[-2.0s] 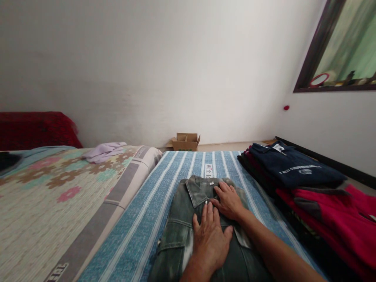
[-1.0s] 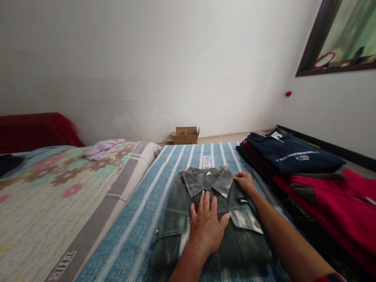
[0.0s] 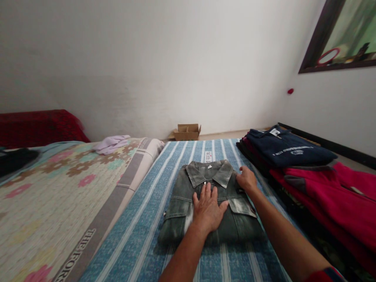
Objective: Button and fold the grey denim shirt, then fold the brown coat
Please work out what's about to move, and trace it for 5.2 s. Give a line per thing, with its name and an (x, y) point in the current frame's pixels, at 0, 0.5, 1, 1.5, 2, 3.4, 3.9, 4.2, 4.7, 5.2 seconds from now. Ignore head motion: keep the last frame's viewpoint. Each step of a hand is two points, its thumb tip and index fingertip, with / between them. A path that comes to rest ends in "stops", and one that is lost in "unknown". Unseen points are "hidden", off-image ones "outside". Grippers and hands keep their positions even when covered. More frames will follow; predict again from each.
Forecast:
left hand: (227, 200)/(216, 187) (219, 203)/(215, 191) (219, 200)/(203, 182) (201, 215)/(189, 201) (200, 216)/(188, 202) (215, 176)/(213, 180) unknown
right hand: (236, 173)/(236, 170) (217, 193)/(216, 184) (218, 192)/(217, 184) (220, 197)/(219, 198) (216, 221)/(218, 203) (213, 216)/(215, 199) (213, 216)/(215, 198) (213, 216)/(216, 198) (214, 216)/(216, 199) (247, 194)/(248, 194)

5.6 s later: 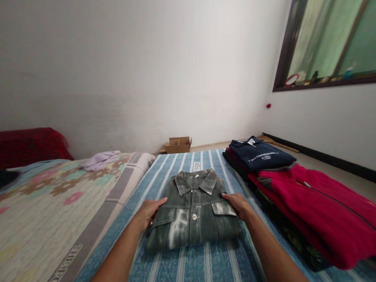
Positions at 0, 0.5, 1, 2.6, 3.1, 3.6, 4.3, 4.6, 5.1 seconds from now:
grey denim shirt: (194, 209) (193, 208) (197, 196) (264, 147) stops
left hand: (170, 198)/(165, 207) (171, 196)/(171, 201) (175, 186)/(172, 181) (249, 155)/(245, 157) (247, 158)/(244, 164) (221, 202)/(221, 199) (208, 218)/(197, 205) (207, 219)/(198, 205) (206, 217)/(198, 204)
right hand: (221, 195)/(222, 201) (218, 198)/(216, 195) (222, 180)/(219, 176) (251, 146)/(249, 147) (243, 180)/(237, 182) (233, 222)/(230, 221) (214, 215)/(212, 214) stops

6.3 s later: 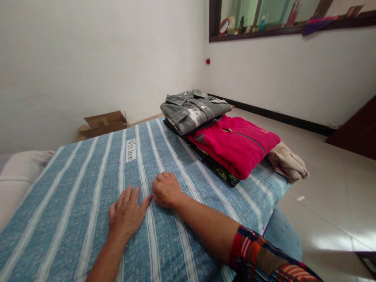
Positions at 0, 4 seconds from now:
grey denim shirt: (194, 110) (140, 176)
left hand: (148, 197)/(136, 190) (110, 190)/(105, 188)
right hand: (152, 192)/(156, 188) (151, 176)/(151, 171)

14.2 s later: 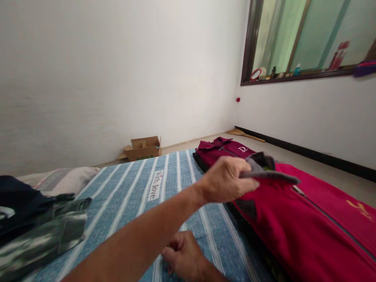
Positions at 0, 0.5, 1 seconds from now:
right hand: (158, 252)/(161, 261) (158, 260)/(167, 268) (159, 263)/(168, 274)

